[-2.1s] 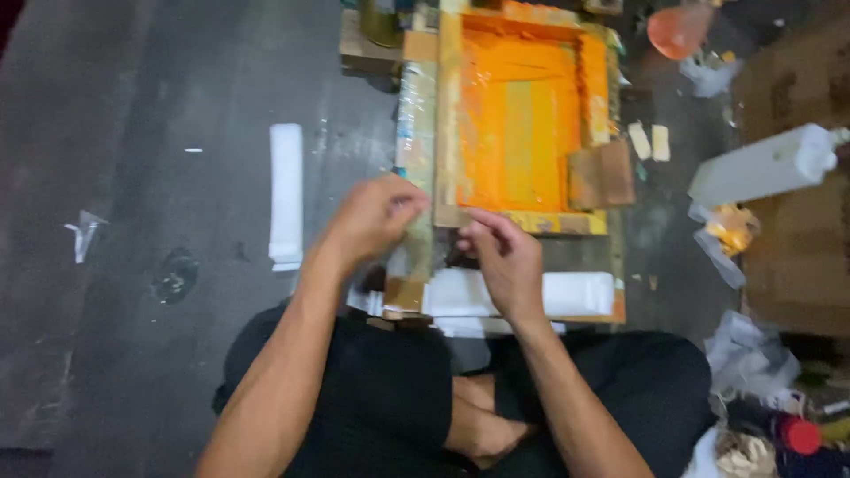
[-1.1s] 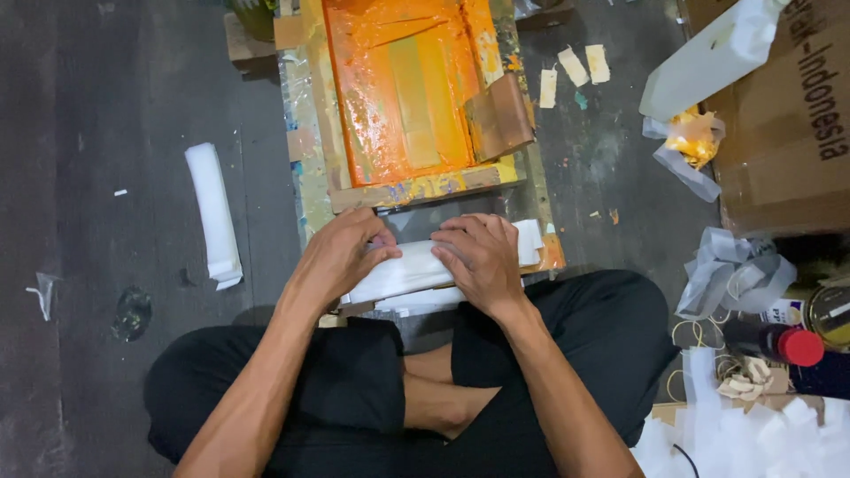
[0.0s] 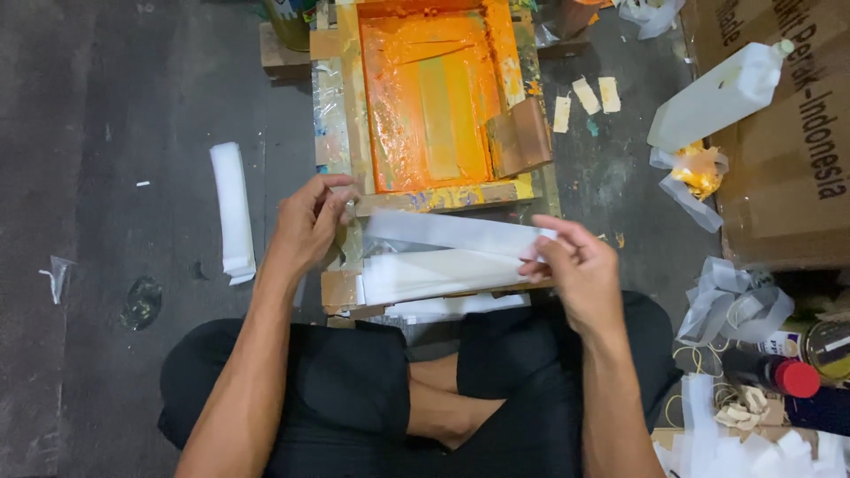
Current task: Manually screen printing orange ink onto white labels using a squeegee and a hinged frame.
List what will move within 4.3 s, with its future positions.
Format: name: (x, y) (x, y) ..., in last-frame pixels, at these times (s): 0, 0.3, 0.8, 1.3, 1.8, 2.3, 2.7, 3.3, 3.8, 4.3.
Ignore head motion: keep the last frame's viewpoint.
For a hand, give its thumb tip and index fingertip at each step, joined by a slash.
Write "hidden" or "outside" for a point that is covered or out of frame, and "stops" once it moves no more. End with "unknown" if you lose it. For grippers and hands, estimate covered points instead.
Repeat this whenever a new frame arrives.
wooden screen printing frame with orange ink: (434, 96) (434, 96) (430, 30) (431, 7) (434, 1) outside outside (432, 16) (432, 87) (430, 91)
white label strip: (458, 234) (491, 238) (477, 201) (448, 151) (435, 139) (433, 133) (432, 134) (434, 136) hidden hidden
left hand: (348, 193)/(356, 182) (363, 225)/(339, 189) (305, 109)/(305, 91) (297, 71)/(297, 48) (291, 59)/(294, 40) (287, 49)/(289, 32) (292, 55)/(293, 31) (305, 93)/(306, 69) (349, 206)/(345, 183) (366, 214)/(360, 202)
right hand: (540, 243)/(538, 218) (574, 249)/(565, 236) (541, 220)/(536, 201) (451, 222)/(450, 205) (425, 205)/(435, 182) (421, 202)/(431, 180) (420, 203)/(431, 181) (435, 216)/(436, 206) (463, 228)/(461, 216) (477, 219)/(473, 210)

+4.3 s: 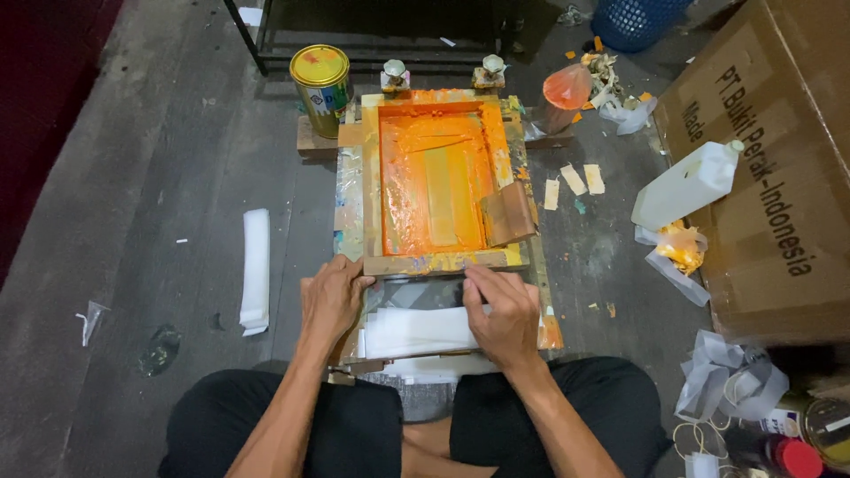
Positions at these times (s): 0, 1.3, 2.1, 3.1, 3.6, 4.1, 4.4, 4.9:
brown wooden squeegee: (506, 214) (423, 153) (434, 219) (424, 211) (431, 219) (425, 138) (426, 173) (430, 223)
left hand: (373, 276)/(368, 266) (395, 175)/(406, 161) (414, 234)/(412, 233) (399, 225)/(406, 217) (405, 232)/(411, 229) (394, 159)/(404, 150) (398, 187)/(406, 180) (405, 242)/(407, 236)
right hand: (466, 279)/(463, 272) (446, 170)/(439, 164) (453, 235)/(457, 229) (447, 221)/(444, 217) (457, 232)/(453, 225) (449, 153)/(441, 149) (451, 188)/(445, 180) (453, 237)/(453, 232)

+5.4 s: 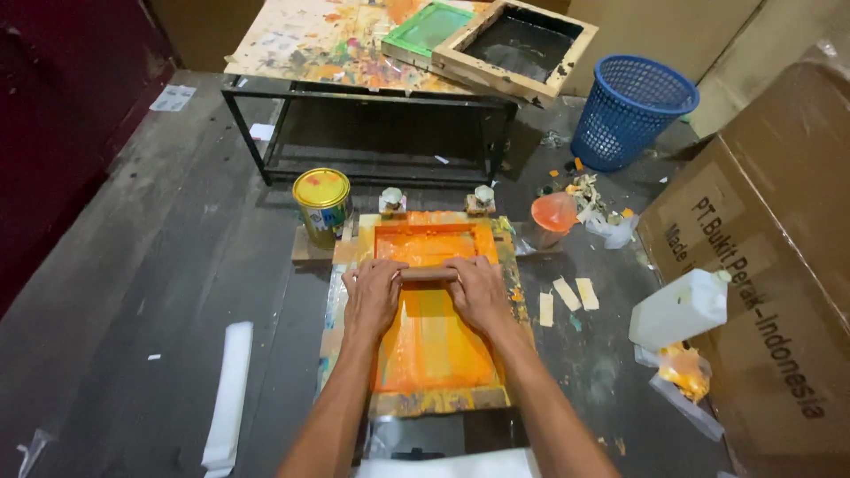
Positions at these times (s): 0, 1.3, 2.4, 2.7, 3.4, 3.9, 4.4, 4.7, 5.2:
brown wooden squeegee: (428, 275) (435, 312) (438, 365) (437, 338) (430, 294) (434, 347) (428, 291) (431, 279) (434, 353)
left hand: (397, 279)/(406, 268) (407, 313)/(417, 304) (405, 374)/(410, 374) (403, 338)/(417, 329) (397, 297)/(408, 286) (400, 355)/(406, 353) (396, 297)/(408, 284) (397, 284)/(408, 273) (399, 360)/(403, 361)
right hand: (453, 278)/(443, 270) (459, 311)/(451, 304) (459, 379)/(460, 367) (456, 346)/(454, 335) (456, 298)/(446, 284) (457, 356)/(458, 351) (459, 296)/(447, 279) (457, 286)/(447, 273) (461, 354)/(458, 353)

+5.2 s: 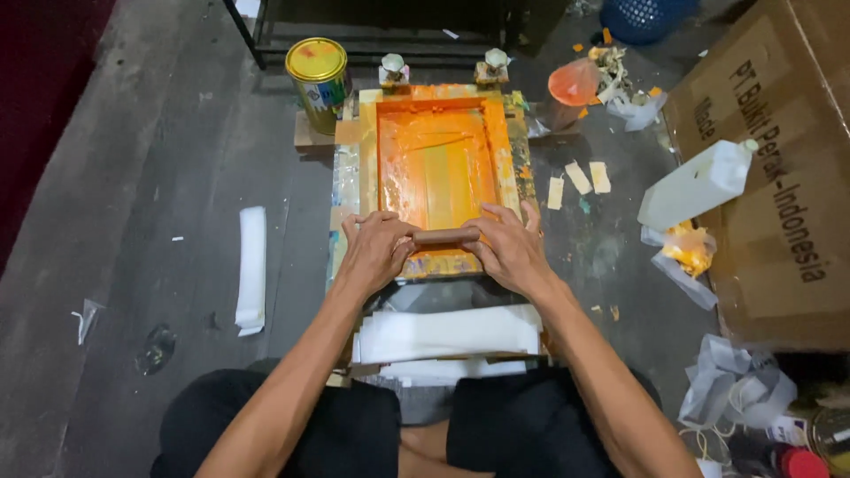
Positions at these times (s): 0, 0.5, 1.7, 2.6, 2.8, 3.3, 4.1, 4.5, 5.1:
brown wooden squeegee: (444, 238) (440, 203) (448, 243) (438, 199) (442, 237) (446, 228) (436, 211) (441, 245) (434, 143)
left hand: (410, 246)/(413, 246) (407, 207)/(418, 195) (412, 252)/(412, 255) (410, 202)/(416, 193) (408, 241)/(411, 244) (416, 236)/(422, 227) (403, 217)/(413, 207) (409, 256)/(415, 253) (399, 150)/(408, 140)
right hand: (471, 238)/(468, 237) (472, 208)/(461, 192) (468, 248)/(464, 239) (464, 199)/(456, 192) (465, 236)/(461, 229) (474, 233)/(465, 220) (449, 218)/(455, 206) (458, 251)/(459, 244) (454, 146)/(449, 138)

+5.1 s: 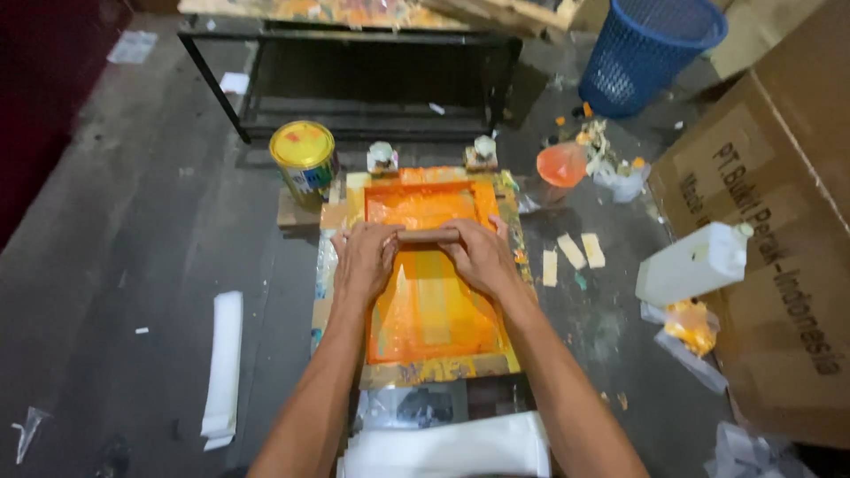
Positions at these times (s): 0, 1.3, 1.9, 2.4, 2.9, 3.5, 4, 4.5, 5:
brown wooden squeegee: (428, 238) (427, 256) (432, 301) (439, 343) (428, 266) (434, 341) (517, 323) (521, 317) (520, 316)
left hand: (391, 244)/(401, 233) (391, 262)/(403, 249) (399, 302)/(402, 307) (399, 339)/(408, 331) (395, 268)/(405, 257) (400, 341)/(408, 334) (409, 392)/(356, 321) (405, 391)/(355, 319) (403, 386)/(355, 312)
right hand: (448, 242)/(443, 233) (455, 255)/(441, 246) (448, 306)/(451, 295) (457, 348)/(459, 335) (448, 267)/(442, 255) (452, 347)/(458, 339) (510, 327)/(521, 342) (506, 324)/(543, 314) (509, 330)/(542, 305)

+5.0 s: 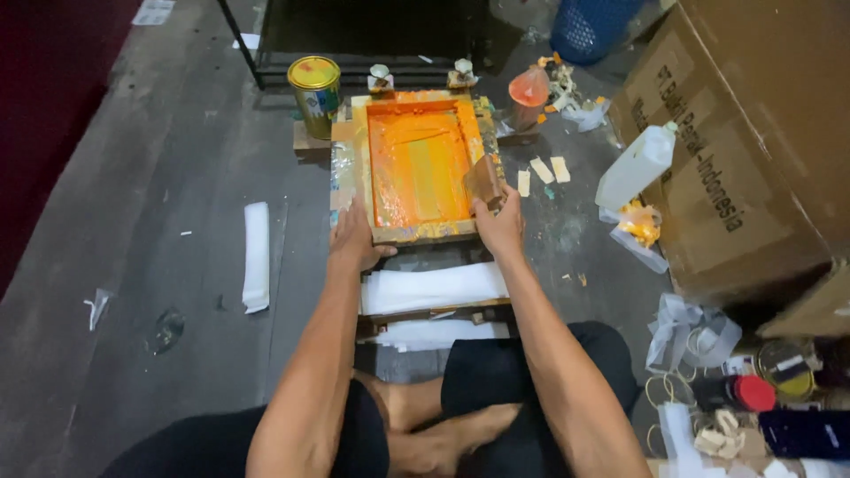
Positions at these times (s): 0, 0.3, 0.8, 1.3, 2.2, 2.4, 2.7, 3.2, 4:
wooden screen printing frame with orange ink: (421, 165) (421, 165) (421, 165) (419, 169) (420, 125) (423, 125) (422, 127) (421, 128) (418, 167)
brown wooden squeegee: (485, 182) (482, 186) (476, 184) (488, 109) stops
white label strip: hidden hidden hidden hidden (420, 195) (420, 195) (421, 197) (418, 208) (500, 218)
left hand: (395, 254)/(354, 197) (391, 252)/(354, 199) (385, 250)/(350, 209) (381, 243)/(352, 208) (363, 169)/(337, 143) (363, 164)/(339, 138) (363, 165)/(339, 140) (364, 167)/(337, 142) (376, 247)/(351, 215)
right hand: (477, 197)/(504, 184) (474, 207)/(499, 191) (474, 215)/(494, 197) (511, 206)/(512, 200) (437, 247)/(433, 245) (436, 249)/(435, 246) (431, 248)/(431, 231) (430, 253)/(424, 248) (580, 185)/(575, 185)

